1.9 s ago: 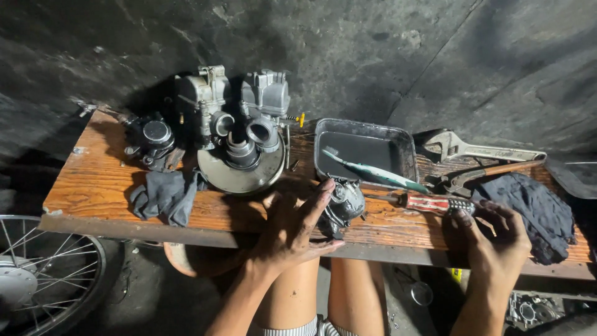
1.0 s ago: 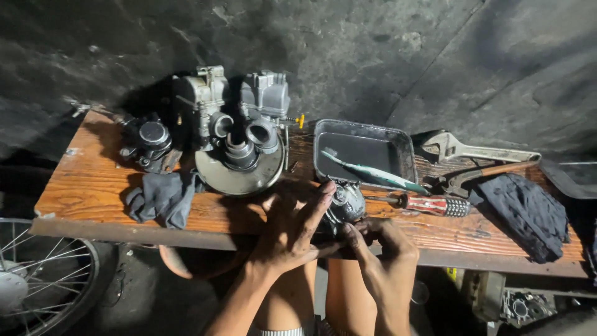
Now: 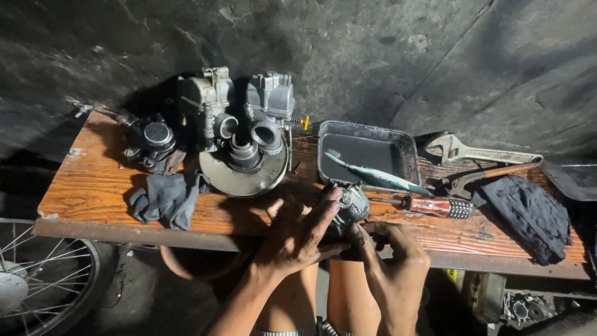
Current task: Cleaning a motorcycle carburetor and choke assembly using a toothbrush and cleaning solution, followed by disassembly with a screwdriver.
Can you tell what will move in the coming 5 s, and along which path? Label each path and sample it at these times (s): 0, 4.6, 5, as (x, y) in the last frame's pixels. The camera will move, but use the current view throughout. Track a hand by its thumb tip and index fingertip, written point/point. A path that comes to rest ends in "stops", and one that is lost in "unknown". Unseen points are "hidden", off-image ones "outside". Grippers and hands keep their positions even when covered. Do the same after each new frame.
carburetor body with orange float: (339, 220) (345, 211) (348, 211)
left hand: (350, 242)/(333, 205) (337, 190)/(330, 188) (341, 190)/(336, 187)
right hand: (356, 231)/(361, 233) (352, 218)/(358, 223) (354, 220)/(357, 222)

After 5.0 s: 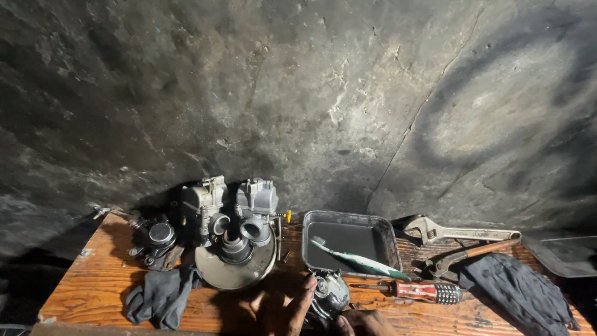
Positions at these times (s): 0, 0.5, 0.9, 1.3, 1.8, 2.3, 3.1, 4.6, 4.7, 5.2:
left hand: (315, 286)/(310, 283) (314, 282)/(307, 282) (322, 306)/(313, 283) (301, 306)/(300, 272) (312, 288)/(314, 285) (312, 297)/(316, 280) (314, 285)/(309, 285) (323, 310)/(310, 280) (314, 303)/(312, 279) (326, 312)/(313, 282)

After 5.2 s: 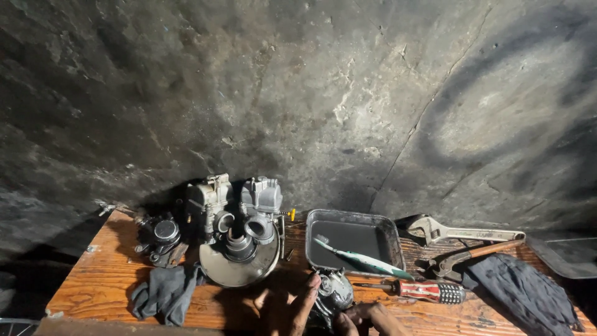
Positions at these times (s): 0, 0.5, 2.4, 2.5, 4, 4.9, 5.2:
carburetor body with orange float: (326, 308) (327, 308) hidden (314, 297) (326, 304) stops
metal float bowl cover: (335, 291) (335, 291) hidden (316, 279) (328, 287) stops
right hand: (341, 309)/(343, 319) (343, 310)/(344, 318) (332, 295)/(334, 292) (335, 296)/(335, 293) (356, 294)/(351, 292) (345, 308)/(332, 304) (361, 308)/(352, 303)

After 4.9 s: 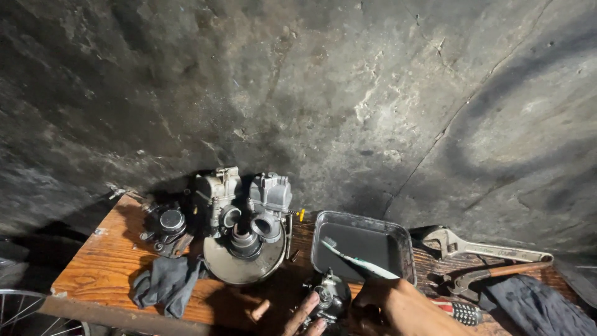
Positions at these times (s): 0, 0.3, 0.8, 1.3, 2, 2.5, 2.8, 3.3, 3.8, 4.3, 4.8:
left hand: (322, 325)/(323, 319) (319, 328)/(323, 321) (322, 325)/(323, 315) (318, 325)/(322, 319) (323, 331)/(323, 320) (322, 334)/(322, 319) outside/(322, 319) (322, 334)/(321, 319) outside (335, 334)/(345, 335) outside/(324, 324)
right hand: (348, 316)/(334, 309) (365, 318)/(355, 311) (357, 322)/(355, 321) (351, 324)/(348, 320) (354, 327)/(361, 326) (358, 321)/(357, 314) (351, 315)/(351, 313) (353, 321)/(352, 315) (363, 320)/(358, 318) outside/(383, 318) outside/(342, 287)

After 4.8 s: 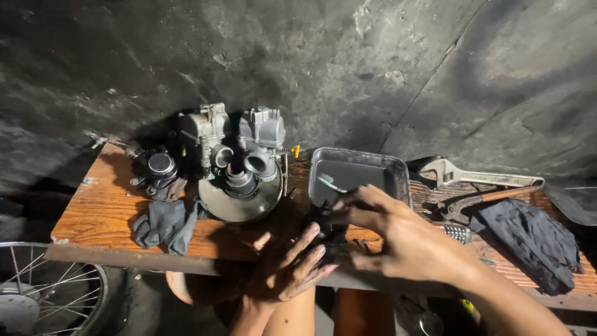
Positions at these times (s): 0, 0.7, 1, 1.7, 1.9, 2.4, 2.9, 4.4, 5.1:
carburetor body with orange float: (325, 243) (322, 251) (324, 245) (324, 243) (325, 243) (323, 242) (312, 234) (324, 241) (323, 242)
metal float bowl cover: (328, 222) (330, 232) (340, 224) (452, 190) (437, 191) (428, 191) stops
left hand: (326, 263)/(320, 250) (334, 267)/(314, 256) (335, 268)/(312, 258) (332, 270)/(314, 252) (331, 267)/(313, 257) (337, 267)/(306, 240) (328, 255)/(300, 223) (339, 263)/(318, 218) (332, 263)/(319, 220)
right hand: (350, 260)/(337, 216) (332, 261)/(327, 217) (354, 241)/(348, 209) (457, 197)/(467, 169) (440, 201)/(448, 180) (425, 197)/(426, 181) (403, 209)/(410, 196) (342, 228)/(334, 221) (341, 226)/(334, 219)

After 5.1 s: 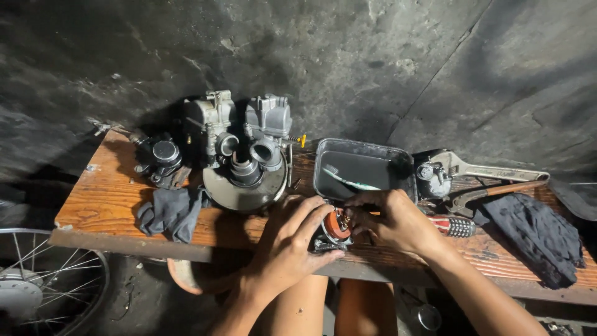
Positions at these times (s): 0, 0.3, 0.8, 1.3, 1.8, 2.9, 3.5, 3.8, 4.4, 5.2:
carburetor body with orange float: (333, 231) (334, 232) (333, 231) (333, 232) (323, 240) (322, 241) (320, 243) (323, 243) (329, 244) (319, 234)
red-handled screwdriver: (439, 225) (439, 225) (439, 225) (439, 225) (439, 225) (439, 225) (439, 225) (439, 225) (439, 225) (423, 222)
left hand: (341, 252)/(330, 208) (332, 214)/(331, 207) (326, 207)/(329, 206) (333, 231)/(331, 210) (323, 270)/(328, 216) (316, 272)/(328, 217) (316, 274)/(328, 219) (316, 273)/(333, 214) (327, 274)/(342, 210) (311, 263)/(320, 211)
right hand: (350, 216)/(343, 208) (350, 218)/(347, 214) (348, 222)/(348, 212) (347, 225)/(347, 217) (347, 232)/(343, 229) (348, 235)/(341, 232) (347, 236)/(341, 232) (352, 238)/(346, 233) (356, 241)/(354, 237) (443, 242)/(441, 224)

